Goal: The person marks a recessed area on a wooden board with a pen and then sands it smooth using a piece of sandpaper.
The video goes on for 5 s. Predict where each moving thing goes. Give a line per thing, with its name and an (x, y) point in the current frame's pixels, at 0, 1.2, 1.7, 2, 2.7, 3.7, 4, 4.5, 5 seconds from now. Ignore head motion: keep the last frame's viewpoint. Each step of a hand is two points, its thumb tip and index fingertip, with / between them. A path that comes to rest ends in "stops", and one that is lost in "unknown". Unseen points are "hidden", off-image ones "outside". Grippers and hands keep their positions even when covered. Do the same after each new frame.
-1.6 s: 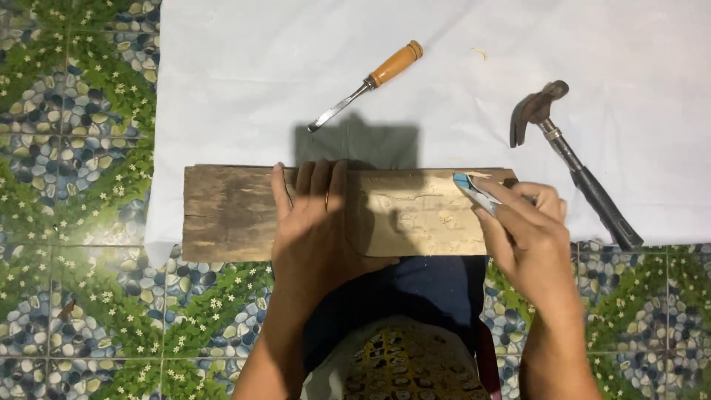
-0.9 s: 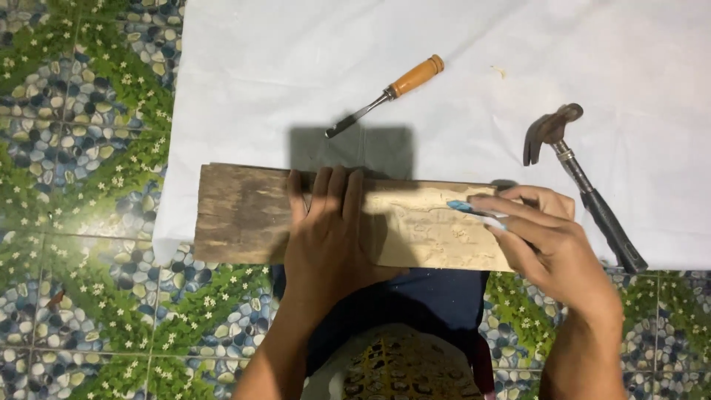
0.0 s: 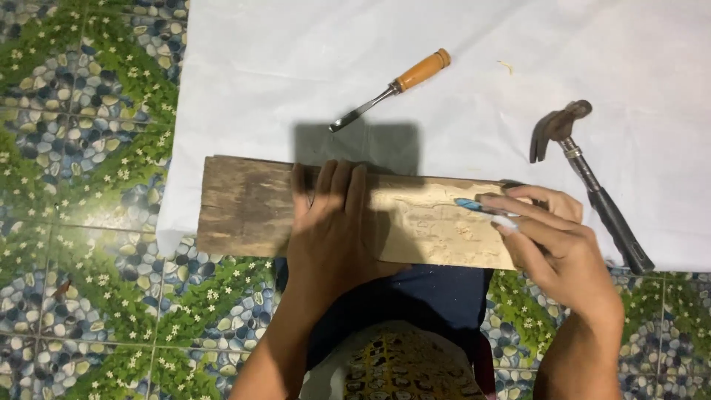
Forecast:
folded blue and white sandpaper: (483, 211) (451, 197) (457, 192) (452, 200) (445, 187) (439, 197) (458, 187) (449, 191) (450, 180)
left hand: (392, 210)/(364, 168) (382, 212)/(366, 173) (384, 216)/(365, 178) (387, 210)/(365, 173) (387, 213)/(363, 174) (393, 221)/(364, 170) (415, 258)/(364, 173) (418, 266)/(367, 172) (381, 219)/(362, 170)
right hand: (498, 239)/(496, 249) (469, 210)/(450, 196) (474, 206)/(457, 190) (465, 212)/(449, 197) (457, 205)/(450, 188) (456, 218)/(449, 206) (476, 208)/(473, 198) (467, 213)/(460, 202) (464, 197)/(461, 183)

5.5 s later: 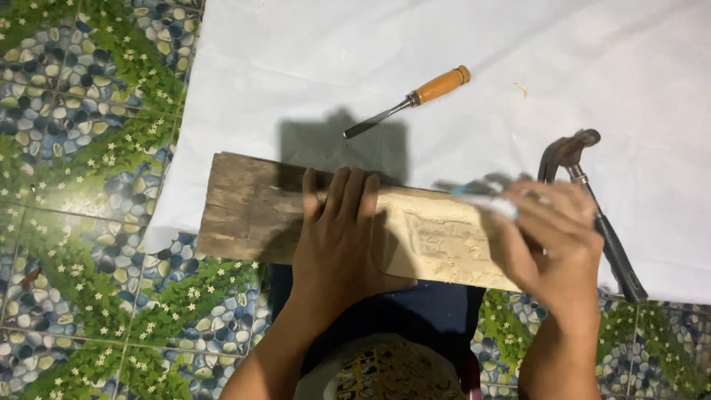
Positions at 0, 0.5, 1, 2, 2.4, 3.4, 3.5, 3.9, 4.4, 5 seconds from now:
folded blue and white sandpaper: (483, 199) (516, 211) (503, 227) (519, 240) (521, 272) (442, 264) (423, 260) (408, 259) (410, 258) (403, 233)
left hand: (422, 275)/(375, 181) (405, 241)/(377, 186) (397, 226)/(378, 182) (397, 214)/(379, 193) (400, 216)/(381, 184) (401, 220)/(379, 182) (403, 222)/(376, 180) (383, 222)/(373, 173) (387, 220)/(370, 175) (399, 240)/(372, 174)
right hand: (494, 208)/(490, 193) (538, 231)/(540, 214) (525, 249)/(522, 232) (521, 260)/(513, 266) (526, 293)/(520, 307) (451, 288)/(446, 277) (431, 278)/(431, 267) (417, 272)/(421, 267) (420, 282)/(430, 278) (400, 236)/(405, 262)

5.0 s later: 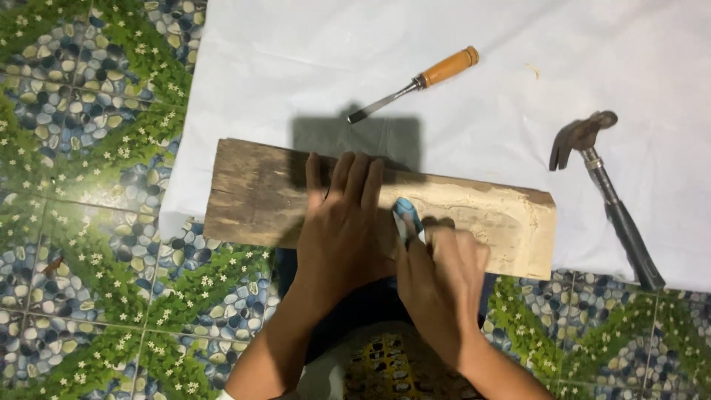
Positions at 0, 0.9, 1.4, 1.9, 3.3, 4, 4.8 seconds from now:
folded blue and white sandpaper: (408, 221) (414, 241) (400, 242) (410, 244) (481, 275) (493, 289) (535, 286)
left hand: (404, 228)/(376, 160) (394, 205)/(374, 157) (392, 204)/(380, 154) (395, 204)/(383, 165) (401, 210)/(379, 152) stops
right hand: (404, 224)/(409, 251) (418, 268)/(418, 268) (394, 258)/(390, 238) (403, 257)/(405, 249) (478, 290)/(473, 283) (489, 305)/(481, 301) (528, 295)/(521, 284)

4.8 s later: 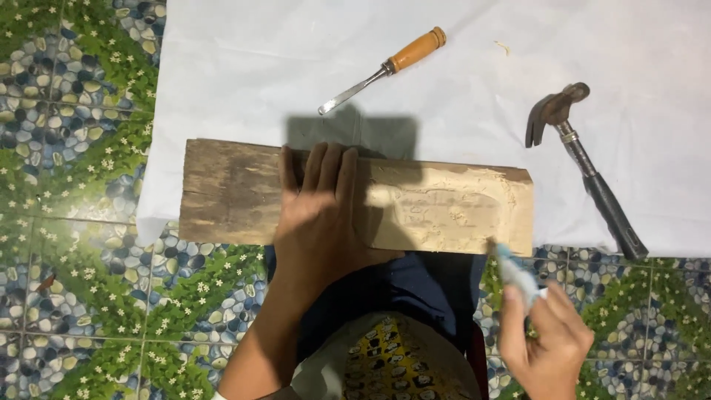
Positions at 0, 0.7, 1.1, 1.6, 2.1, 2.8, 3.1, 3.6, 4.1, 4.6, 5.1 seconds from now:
folded blue and white sandpaper: (518, 274) (524, 265) (517, 247) (516, 207) (526, 220) (475, 189) (485, 191) (500, 205) (508, 230) (507, 252) (517, 219)
left hand: (379, 202)/(351, 148) (382, 196)/(354, 150) (384, 193)/(355, 149) (394, 202)/(349, 141) (374, 196)/(351, 152) (373, 200)/(349, 146) (372, 203)/(351, 149) (369, 199)/(354, 155) (373, 202)/(353, 144) (395, 196)/(359, 148) (376, 202)/(356, 154)
right hand: (512, 283)/(504, 273) (523, 276)/(510, 253) (514, 266)/(507, 261) (510, 220)/(507, 200) (534, 236)/(527, 232) (485, 211)/(481, 184) (489, 213)/(488, 181) (512, 222)/(505, 206) (507, 249)/(520, 249) (506, 274)/(507, 266) (509, 236)/(514, 224)

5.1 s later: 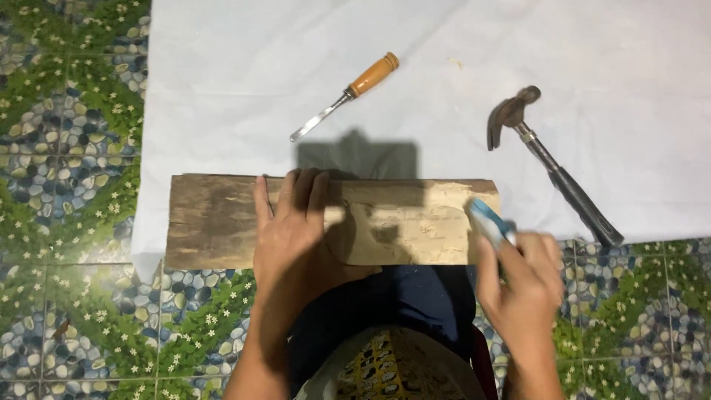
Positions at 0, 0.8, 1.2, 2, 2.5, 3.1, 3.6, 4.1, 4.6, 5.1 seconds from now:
folded blue and white sandpaper: (490, 223) (476, 252) (478, 255) (398, 257) (375, 240) (374, 233) (386, 249) (365, 221) (368, 238) (365, 220)
left hand: (355, 225)/(331, 183) (385, 258)/(327, 169) (351, 216)/(337, 186) (358, 228)/(320, 175) (352, 223)/(321, 173) (339, 216)/(321, 177) (356, 234)/(317, 174) (350, 228)/(319, 174) (354, 231)/(320, 174) (356, 229)/(322, 180)
right hand: (485, 241)/(488, 229) (467, 270)/(470, 255) (472, 275)/(472, 259) (401, 270)/(395, 248) (394, 260)/(372, 232) (381, 245)/(359, 213) (387, 270)/(375, 236) (360, 229)/(351, 204) (361, 252)/(354, 236) (353, 228)/(344, 206)

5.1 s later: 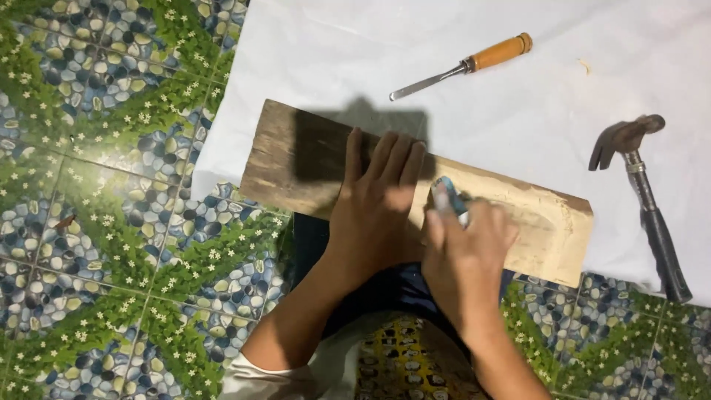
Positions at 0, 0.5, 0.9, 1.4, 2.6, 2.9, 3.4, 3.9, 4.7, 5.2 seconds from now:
folded blue and white sandpaper: (449, 200) (459, 209) (445, 209) (467, 218) (466, 221) (481, 259) (471, 216) (501, 216) (452, 222) (474, 245)
left hand: (432, 207)/(419, 144) (431, 208)/(421, 155) (442, 219)/(420, 144) (426, 216)/(420, 145) (434, 247)/(416, 141) (432, 274)/(432, 174) (431, 259)/(433, 149) (439, 261)/(428, 144) (421, 240)/(420, 152) (435, 246)/(428, 140)
right hand: (430, 205)/(433, 180) (447, 219)/(445, 203) (436, 214)/(422, 190) (458, 231)/(452, 218) (456, 233)/(454, 210) (465, 270)/(468, 266) (455, 241)/(457, 217) (487, 239)/(489, 218) (434, 240)/(441, 239) (464, 259)/(457, 236)

